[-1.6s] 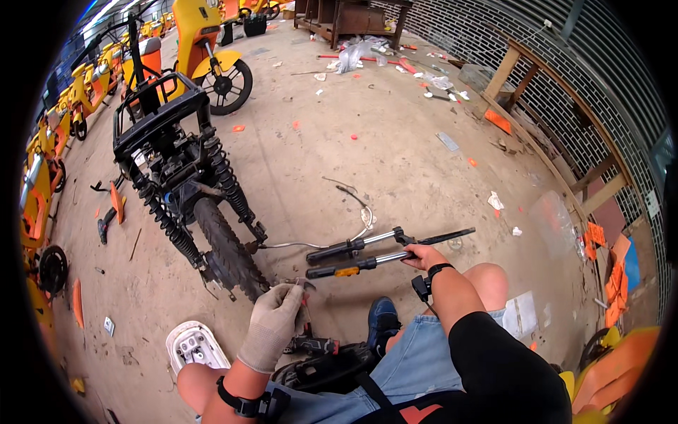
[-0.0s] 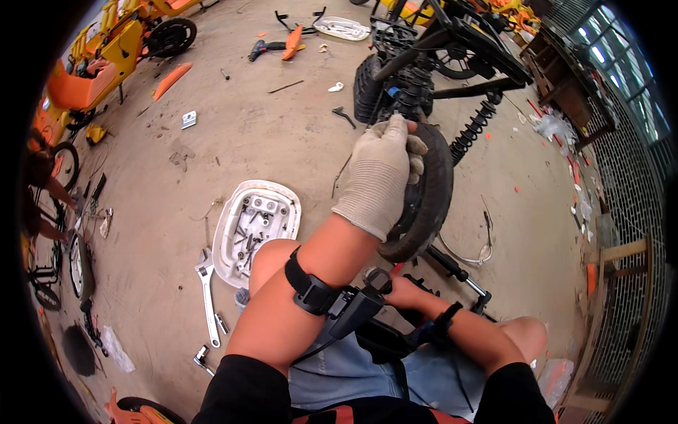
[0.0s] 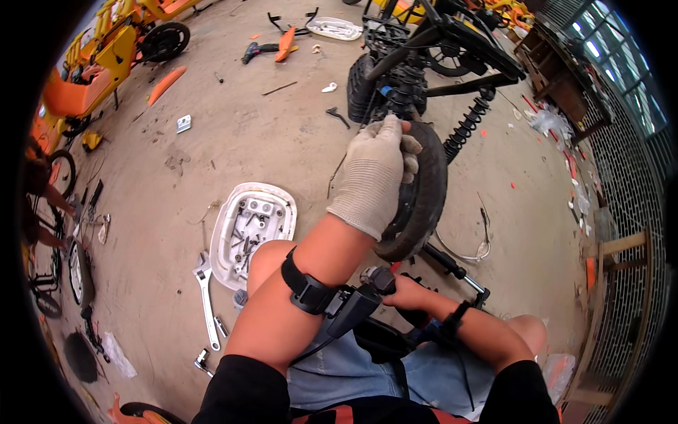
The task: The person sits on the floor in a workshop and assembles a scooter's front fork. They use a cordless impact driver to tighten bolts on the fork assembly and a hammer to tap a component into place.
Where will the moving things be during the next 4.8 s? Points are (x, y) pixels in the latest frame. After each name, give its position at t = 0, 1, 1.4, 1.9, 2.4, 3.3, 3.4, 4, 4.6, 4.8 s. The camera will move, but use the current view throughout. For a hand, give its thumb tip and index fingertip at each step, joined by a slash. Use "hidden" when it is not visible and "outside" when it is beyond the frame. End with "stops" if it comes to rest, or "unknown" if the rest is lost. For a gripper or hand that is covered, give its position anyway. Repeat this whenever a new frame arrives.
grey cordless impact driver: (415, 297) (631, 247) (625, 243) (594, 240) (586, 272) (461, 250) (471, 248) (586, 264) (589, 251) (572, 249)
small metal driver bit: hidden (474, 218) (470, 220) hidden hidden hidden hidden hidden (485, 227) (486, 223)
left hand: (395, 118)/(408, 129) (484, 236)/(489, 211) (485, 237)/(484, 212) (484, 267)/(493, 244) (473, 272)/(485, 258) (476, 276)/(474, 266) (472, 278)/(469, 269) (482, 281)/(501, 256) (488, 249)/(487, 225) (491, 244)/(487, 227)
right hand: (387, 302)/(380, 281) (511, 264)/(470, 245) (505, 262)/(467, 248) (488, 260)/(480, 233) (487, 276)/(496, 269) (513, 286)/(516, 294) (521, 273)/(522, 278) (456, 296)/(487, 233) (461, 270)/(486, 227) (462, 265)/(488, 226)

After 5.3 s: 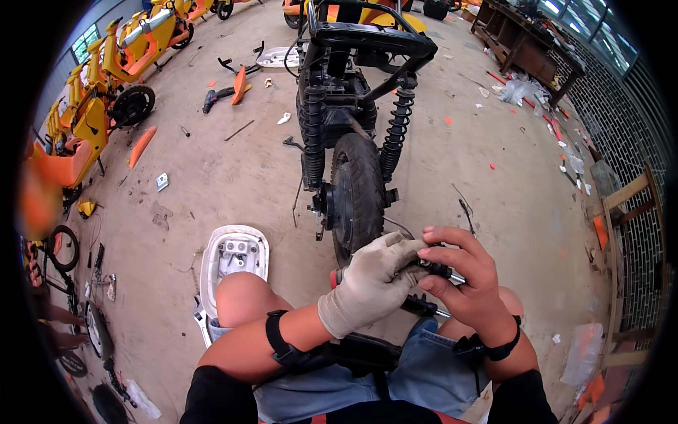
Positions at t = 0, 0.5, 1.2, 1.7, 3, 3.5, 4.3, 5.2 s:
grey cordless impact driver: (408, 272) (408, 283) (435, 295) (392, 336) (404, 325) (395, 284) (389, 260) (395, 272)
small metal driver bit: hidden hidden (451, 235) (348, 278) hidden hidden hidden hidden
left hand: (416, 271)/(424, 248) (425, 287)/(431, 268) (434, 306)/(443, 289) (399, 353)/(404, 333) (391, 329)/(386, 307) (392, 282)/(386, 270) (390, 269)/(388, 253) (391, 260)/(383, 258)
right hand: (416, 282)/(422, 255) (426, 283)/(431, 276) (458, 218)/(450, 223) (344, 267)/(347, 261) (384, 341)/(391, 299) (395, 301)/(395, 263) (388, 278)/(386, 240) (391, 278)/(389, 257)

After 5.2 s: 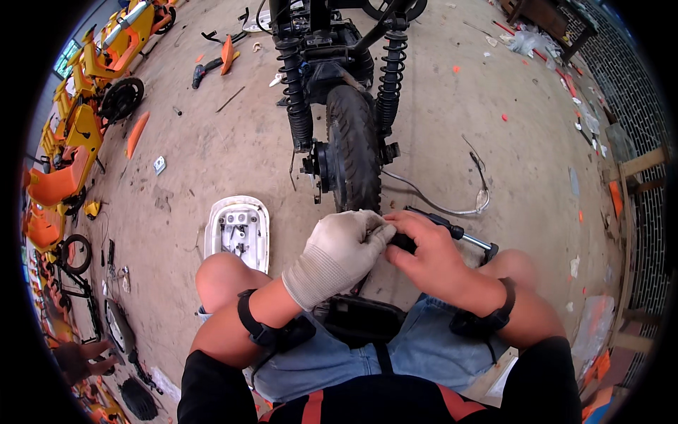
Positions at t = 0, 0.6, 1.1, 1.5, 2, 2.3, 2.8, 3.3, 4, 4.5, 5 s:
grey cordless impact driver: (394, 242) (392, 241) (391, 243) (397, 247) (401, 242) (403, 240) (403, 239) (405, 243) (403, 244) (403, 236) (423, 251)
small metal driver bit: hidden hidden hidden hidden hidden hidden hidden hidden hidden (408, 233) (435, 239)
left hand: (388, 229)/(381, 225) (359, 193)/(374, 195) (386, 222)/(390, 217) (390, 238)/(398, 226) (383, 244)/(390, 231) (375, 244)/(396, 238) (386, 245)/(386, 230) (391, 251)/(398, 238) (387, 249)/(391, 238) (386, 267)/(384, 219) (425, 279)/(413, 250)
right hand: (390, 249)/(387, 224) (392, 253)/(398, 234) (391, 253)/(396, 235) (389, 255)/(397, 234) (394, 253)/(396, 231) (396, 252)/(397, 233) (395, 249)/(400, 232) (402, 254)/(400, 234) (398, 253)/(400, 235) (408, 246)/(412, 225) (424, 256)/(425, 236)

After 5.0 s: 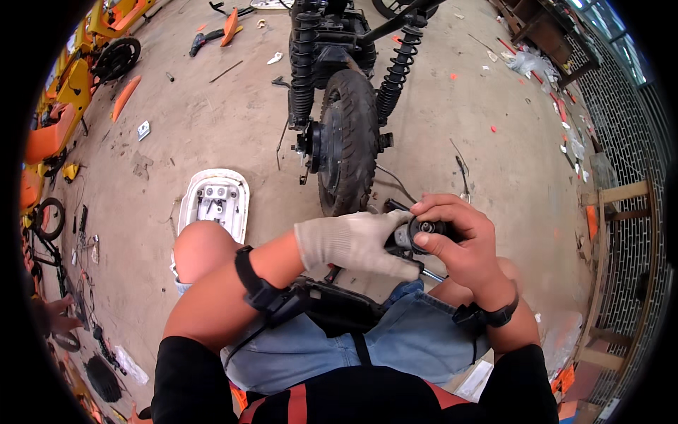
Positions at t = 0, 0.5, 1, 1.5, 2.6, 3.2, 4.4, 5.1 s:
grey cordless impact driver: (413, 236) (415, 249) (409, 249) (410, 247) (400, 221) (423, 214) (433, 215) (443, 227)
small metal driver bit: (426, 226) (415, 241) (417, 238) (419, 235) (352, 141) (369, 140) (389, 160) (405, 160)
left hand: (413, 265)/(399, 237) (407, 247)/(405, 234) (406, 238)/(401, 250) (412, 276)/(399, 228) (423, 235)/(428, 230) (420, 230)/(421, 217) (423, 294)/(417, 256) (431, 310)/(415, 257)
right hand: (417, 240)/(419, 220) (412, 254)/(411, 233) (413, 254)/(412, 233) (420, 245)/(420, 228) (446, 266)/(391, 212) (440, 205)/(412, 183) (415, 234)/(401, 222) (422, 263)/(410, 239)

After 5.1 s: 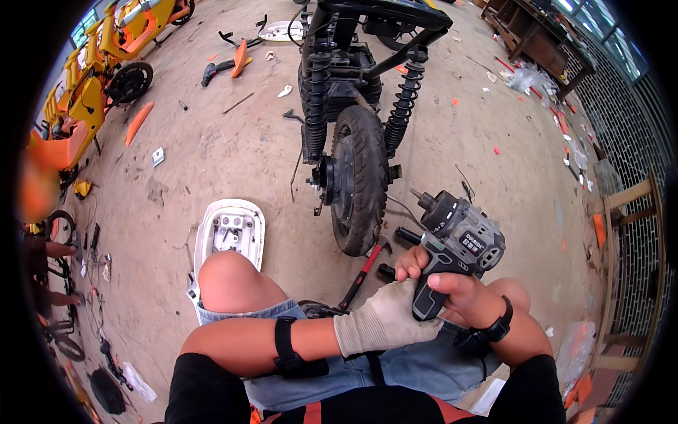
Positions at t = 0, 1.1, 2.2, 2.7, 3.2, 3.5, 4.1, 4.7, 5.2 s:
grey cordless impact driver: (450, 252) (462, 273) (440, 258) (235, 215) (283, 226) (315, 158) (379, 171) (378, 166) (380, 165)
red-handled claw hammer: (363, 272) (363, 272) (363, 272) (354, 291) (386, 251) (470, 194) (462, 176) (450, 182) (462, 184)
small metal driver bit: (415, 193) (439, 214) (362, 214) (146, 185) (233, 169) (290, 153) (398, 133) (401, 130) (404, 127)
left hand: (442, 327)/(426, 281) (439, 332)/(416, 298) (426, 257)/(430, 180) (174, 171)/(209, 154) (261, 175)/(280, 187) (322, 153)/(336, 157) (380, 215)/(355, 163) (385, 211)/(355, 162) (386, 211)/(359, 165)
right hand: (432, 285)/(421, 264) (439, 310)/(418, 266) (474, 212)/(392, 276) (351, 284)/(365, 292) (374, 264)/(373, 271) (460, 235)/(465, 230) (462, 221)/(459, 230) stops

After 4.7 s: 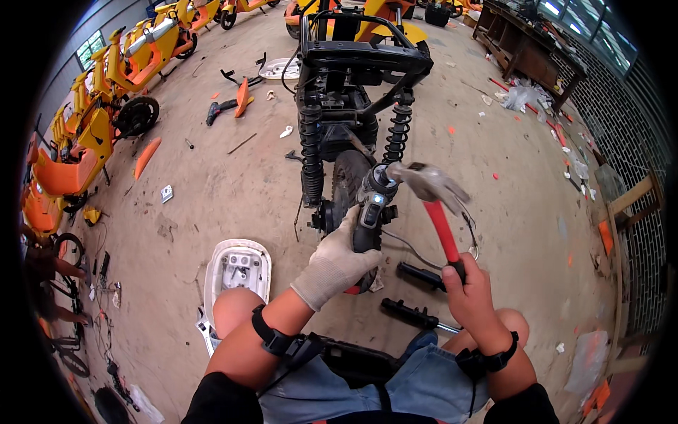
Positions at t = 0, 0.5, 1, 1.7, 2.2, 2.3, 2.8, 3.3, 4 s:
red-handled claw hammer: (440, 223) (451, 223) (478, 225) (438, 223) (509, 210) (496, 204) (464, 224) (452, 229) (470, 228)
small metal driver bit: (391, 176) (393, 173) (396, 170) (403, 169) (407, 168) (419, 182) (418, 191) stops
left hand: (378, 254)/(350, 209) (379, 255)/(354, 211) (379, 253)/(357, 207) (385, 253)/(363, 213) (382, 256)/(367, 212) (378, 260)/(361, 215) stops
right hand: (445, 267)/(449, 269) (448, 264)/(454, 268) (456, 267)/(456, 270) (440, 261)/(448, 268) (486, 251)/(469, 260) (485, 245)/(467, 260) (465, 259)/(458, 280) (462, 264)/(456, 283) (469, 264)/(460, 284)

